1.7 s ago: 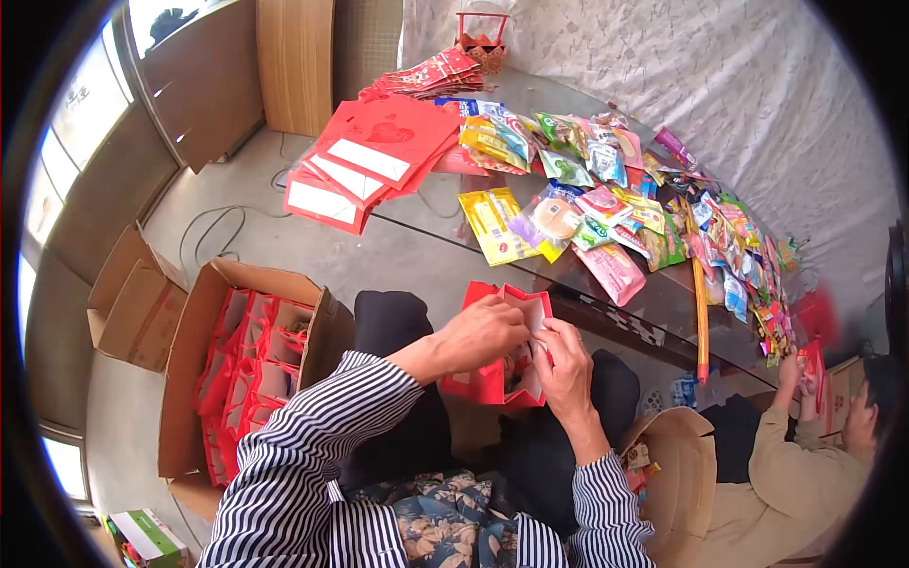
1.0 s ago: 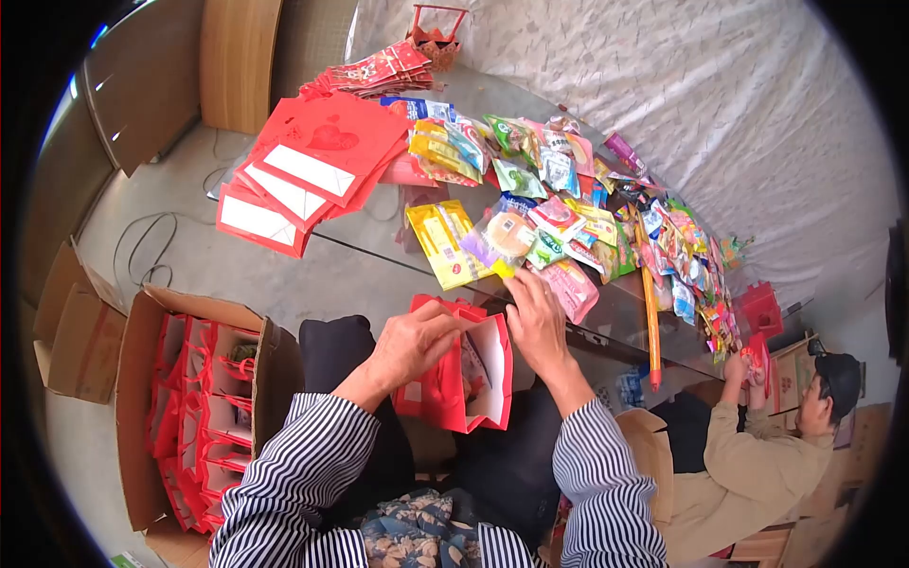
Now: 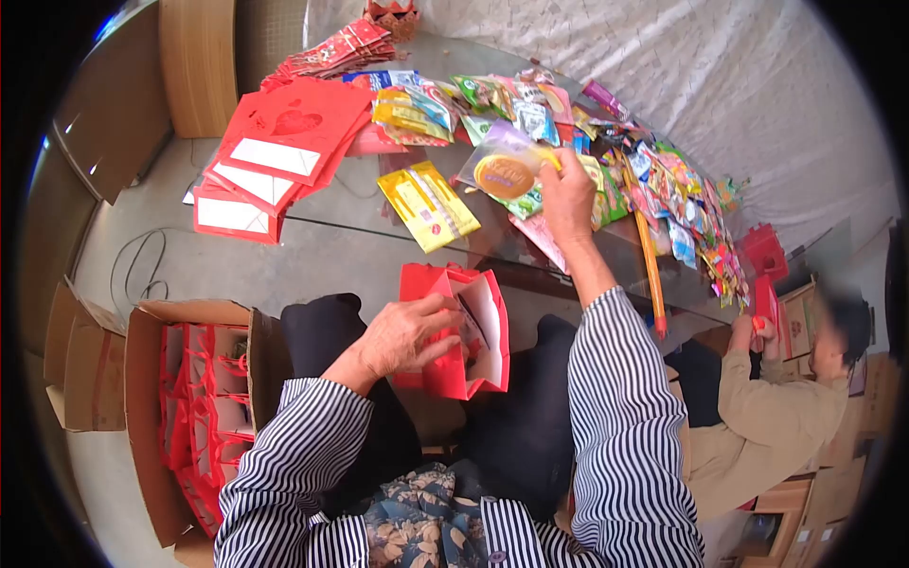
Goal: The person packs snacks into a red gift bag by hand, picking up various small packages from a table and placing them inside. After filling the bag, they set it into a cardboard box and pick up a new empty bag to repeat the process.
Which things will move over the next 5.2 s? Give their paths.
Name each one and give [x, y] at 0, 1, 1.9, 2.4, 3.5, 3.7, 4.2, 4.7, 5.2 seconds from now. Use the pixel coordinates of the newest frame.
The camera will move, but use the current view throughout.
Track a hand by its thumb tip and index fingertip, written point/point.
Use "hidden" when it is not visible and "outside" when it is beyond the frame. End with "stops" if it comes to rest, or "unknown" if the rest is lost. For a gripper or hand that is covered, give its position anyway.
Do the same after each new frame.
round pastry in purple and yellow wrapper: [507, 168] [478, 329] [455, 355] stops
left hand: [454, 339]/[457, 322] [443, 348]/[442, 340] [445, 346]/[443, 339] [456, 350]/[455, 341] [456, 310]/[431, 320] [456, 313]/[431, 323] [454, 317]/[434, 324] [432, 276]/[416, 288] [441, 281]/[419, 288]
right hand: [546, 163]/[546, 161] [511, 329]/[511, 305] [505, 327]/[504, 319] [518, 317]/[521, 318] [585, 251]/[590, 252] [549, 284]/[557, 281] [565, 285]/[556, 293] [539, 292]/[541, 296] [527, 294]/[531, 296]

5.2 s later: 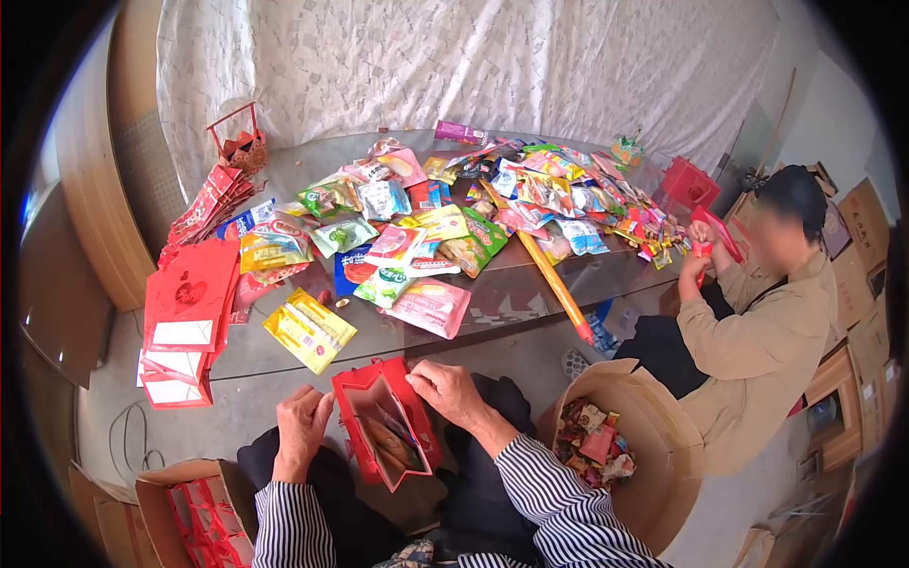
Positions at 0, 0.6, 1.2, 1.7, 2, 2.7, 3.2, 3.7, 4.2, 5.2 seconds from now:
long orange stick: [541, 263] [535, 256] [522, 249] [496, 232] [463, 197] [441, 182] [436, 213] [445, 235] [463, 187] [478, 230]
green snack packet: [328, 199] [328, 199] [328, 199] [328, 199] [328, 199] [328, 199] [305, 220] [291, 247] stops
large pink snack pouch: [402, 168] [402, 168] [402, 168] [402, 168] [402, 168] [395, 171] [388, 174] [377, 183] [375, 193] [375, 193]
pale green and white pouch: [342, 236] [342, 236] [342, 236] [342, 236] [342, 236] [342, 236] [342, 236] [336, 271] stops
silver and blue snack pouch: [384, 200] [384, 200] [384, 200] [384, 200] [384, 200] [384, 200] [379, 221] [379, 241] [387, 238] [387, 238]
left hand: [332, 397]/[318, 408] [333, 391]/[320, 403] [335, 393]/[328, 401] [333, 394]/[316, 360] [328, 393]/[315, 366] [325, 385]/[314, 359] [334, 389]/[323, 364] [347, 398]/[336, 369] [349, 391]/[338, 364] [354, 392]/[345, 367]
right hand: [410, 378]/[417, 377] [568, 312]/[578, 284] [539, 306]/[537, 290] [527, 304]/[521, 283] [504, 272]/[502, 243] [494, 224]/[478, 198] [528, 265]/[500, 228] [552, 299]/[523, 252] [518, 241]/[505, 208] [568, 308]/[550, 265]

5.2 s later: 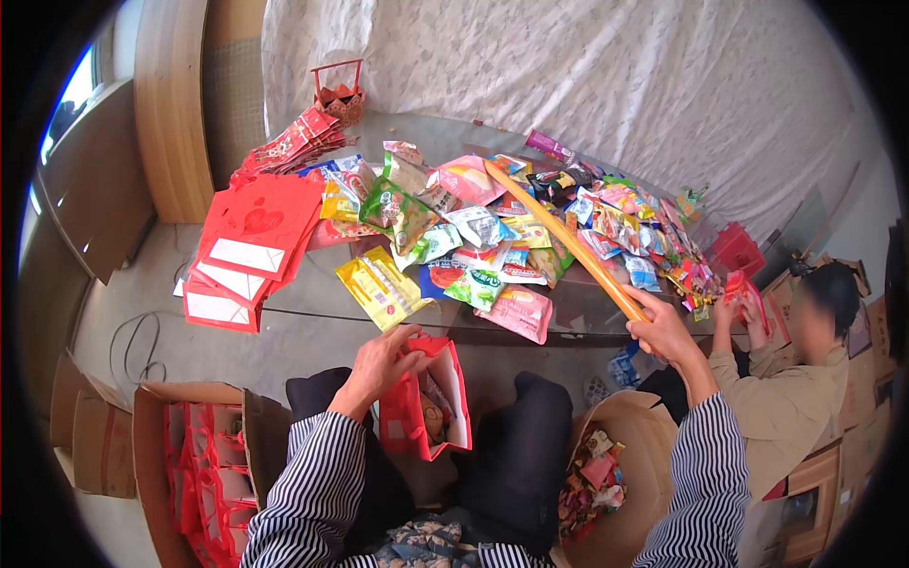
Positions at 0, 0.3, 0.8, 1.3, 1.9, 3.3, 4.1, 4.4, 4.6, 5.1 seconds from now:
green snack packet: [396, 213] [396, 213] [396, 213] [396, 213] [396, 213] [358, 267] [367, 263] stops
small white and brown snack packet: [438, 199] [438, 199] [438, 199] [438, 199] [438, 199] [438, 199] [443, 172] [429, 262] [420, 278] [434, 282]
left hand: [419, 357]/[416, 332] [417, 356]/[417, 328] [407, 358]/[406, 331] [406, 359]/[406, 339] [402, 363]/[404, 347] [398, 352]/[398, 330] [398, 350]/[395, 332] [398, 358]/[398, 342] [399, 360]/[400, 344] [401, 349]/[402, 337]
right hand: [632, 329]/[624, 289] [634, 346]/[632, 306] [581, 323]/[591, 294] [538, 341]/[538, 314] [510, 337]/[508, 318] [373, 283]/[377, 277] [455, 191]/[444, 170] [438, 284]/[431, 270] [424, 309]/[414, 299] [547, 215]/[552, 205]

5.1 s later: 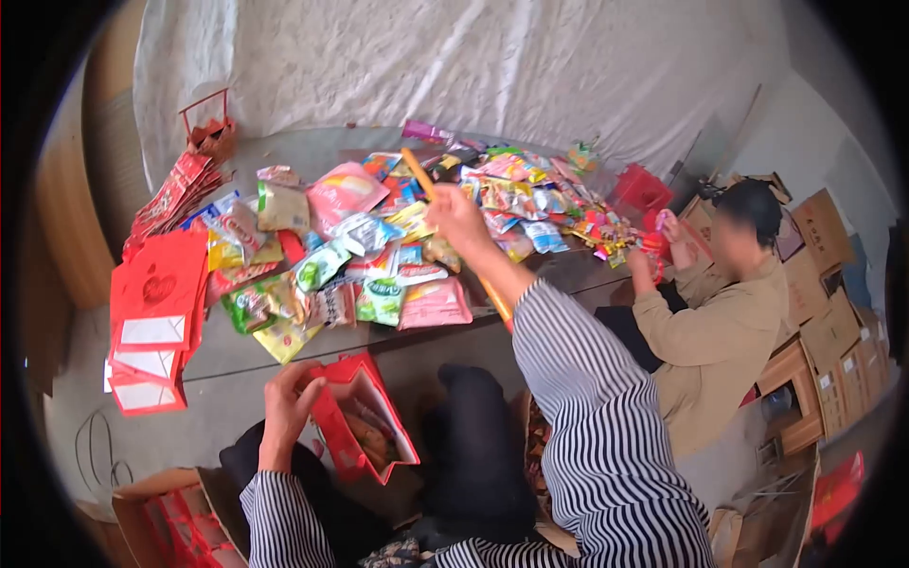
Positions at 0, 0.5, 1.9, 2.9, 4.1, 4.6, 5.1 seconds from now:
red paper gift bag: [364, 423] [370, 421] [349, 409] [366, 448] [362, 425] stops
large pink snack pouch: [345, 196] [345, 196] [351, 184] [378, 297] [427, 224] [413, 201] [413, 201]
left hand: [319, 383]/[316, 370] [271, 363]/[299, 401] [318, 370]/[315, 383] [307, 364]/[326, 341] [372, 455]/[369, 454] [390, 455]/[374, 448] [384, 455]/[371, 451]
right hand: [428, 206]/[432, 194] [535, 241]/[536, 249] [378, 165]/[379, 166] [430, 312]/[414, 291] [492, 251]/[475, 241] [437, 294]/[432, 279] [423, 289]/[421, 276]

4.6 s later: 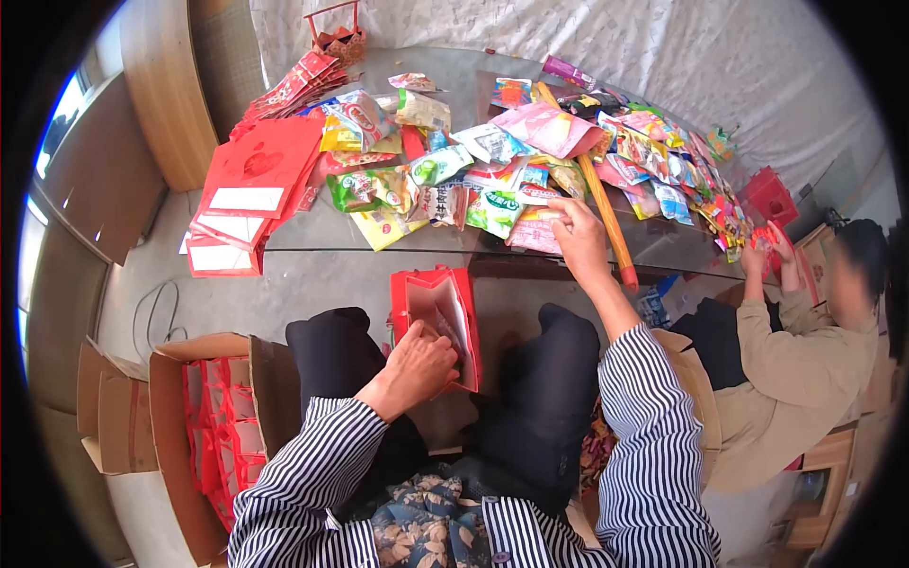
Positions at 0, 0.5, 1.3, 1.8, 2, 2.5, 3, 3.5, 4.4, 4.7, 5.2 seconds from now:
red paper gift bag: [439, 327] [435, 328] [441, 335] [440, 333] [440, 333] [447, 329] [441, 332] [443, 336] [445, 352] [443, 351] [443, 364]
small white and brown snack packet: [442, 204] [442, 204] [442, 204] [442, 204] [442, 204] [442, 204] [442, 204] [442, 204] [431, 201] [448, 183] [435, 327]
left hand: [454, 372]/[441, 361] [448, 371]/[437, 363] [421, 315]/[416, 312] [410, 241]/[404, 222] [422, 243]/[417, 223] [455, 354]/[455, 351] [448, 326]/[443, 321] [451, 366]/[444, 365] [440, 380]/[436, 379] stops
right hand: [555, 219]/[553, 203] [541, 210]/[542, 196] [496, 265]/[491, 255] [493, 286]/[490, 279] [497, 283]/[492, 275] [499, 282]/[496, 274] [502, 282]/[498, 277] [507, 289]/[504, 285] [429, 214]/[427, 180] [436, 208]/[443, 183] [439, 340]/[420, 311]

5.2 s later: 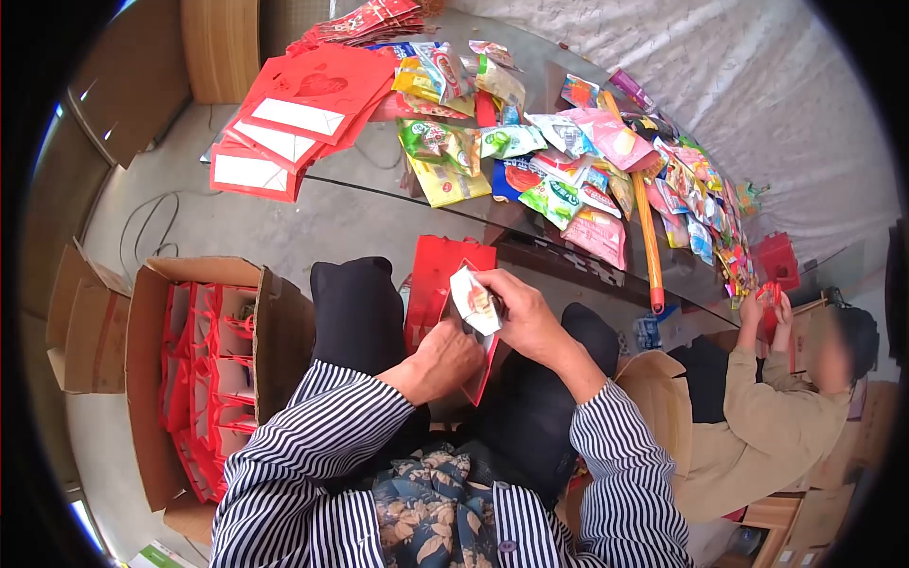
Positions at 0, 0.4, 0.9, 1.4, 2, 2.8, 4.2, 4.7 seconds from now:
red paper gift bag: [466, 338] [465, 334] [459, 309] [461, 305] [471, 314] [472, 326] [159, 288] [156, 286]
left hand: [464, 357]/[458, 353] [464, 354]/[458, 355] [459, 334]/[463, 329] [457, 311]/[457, 302] [458, 305]/[456, 255] [409, 326]/[435, 292] [128, 300]/[128, 291] [141, 310]/[131, 287]
right hand: [485, 315]/[475, 281] [487, 309]/[479, 286] [510, 300]/[527, 263] [512, 301]/[517, 279] [521, 302]/[517, 289] [530, 291]/[526, 278] [500, 307]/[495, 300] [498, 308]/[494, 300]

